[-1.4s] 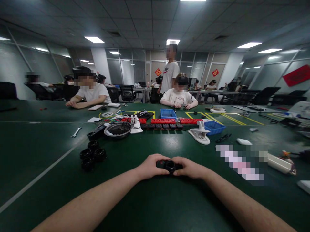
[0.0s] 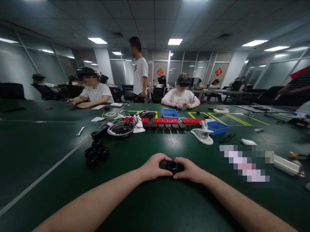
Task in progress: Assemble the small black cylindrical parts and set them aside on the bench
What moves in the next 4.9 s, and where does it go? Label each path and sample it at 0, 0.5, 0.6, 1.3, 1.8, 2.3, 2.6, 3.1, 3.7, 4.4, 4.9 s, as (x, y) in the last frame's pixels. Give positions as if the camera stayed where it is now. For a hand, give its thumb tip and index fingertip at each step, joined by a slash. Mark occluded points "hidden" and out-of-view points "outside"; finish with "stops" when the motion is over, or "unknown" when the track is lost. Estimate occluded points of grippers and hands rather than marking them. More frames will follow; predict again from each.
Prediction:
right hand: (174, 178)/(175, 170) (172, 179)/(169, 163) (174, 178)/(169, 167) (173, 180)/(176, 169) (173, 181)/(168, 165) (177, 180)/(172, 170) (171, 180)/(176, 170) (177, 179)/(169, 168) (171, 179)/(176, 169) (176, 177)/(171, 170) (172, 181)/(176, 171)

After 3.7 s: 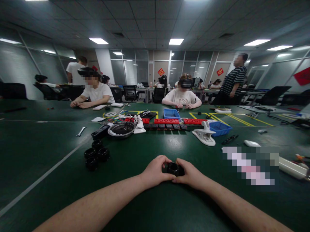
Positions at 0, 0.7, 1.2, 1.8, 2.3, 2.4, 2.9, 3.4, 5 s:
right hand: (172, 181)/(177, 171) (177, 179)/(172, 172) (173, 184)/(177, 173) (176, 181)/(172, 172) (176, 182)/(176, 172) (173, 181)/(177, 172) (177, 183)/(171, 171) (176, 184)/(174, 172) (231, 143)/(231, 143)

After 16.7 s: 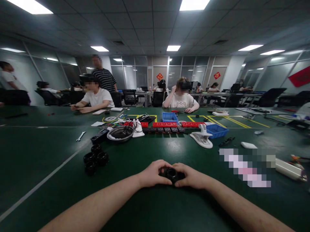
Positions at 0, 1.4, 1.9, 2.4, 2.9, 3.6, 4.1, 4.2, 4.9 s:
right hand: (176, 188)/(169, 177) (175, 186)/(171, 177) (169, 182)/(175, 173) (173, 186)/(169, 173) (176, 184)/(171, 177) (169, 185)/(171, 170) (175, 185)/(172, 177) (175, 185)/(171, 177) (168, 183)/(173, 173)

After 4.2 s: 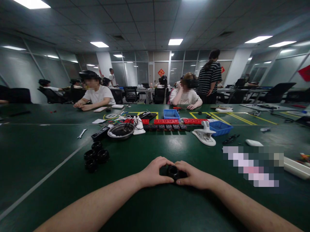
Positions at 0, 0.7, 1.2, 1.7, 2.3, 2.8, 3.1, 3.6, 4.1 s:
right hand: (177, 184)/(172, 175) (169, 181)/(175, 171) (177, 185)/(172, 175) (176, 184)/(173, 175) (170, 182)/(171, 167) (177, 183)/(173, 176) (177, 183)/(174, 174) (169, 182)/(175, 170) (176, 182)/(171, 173)

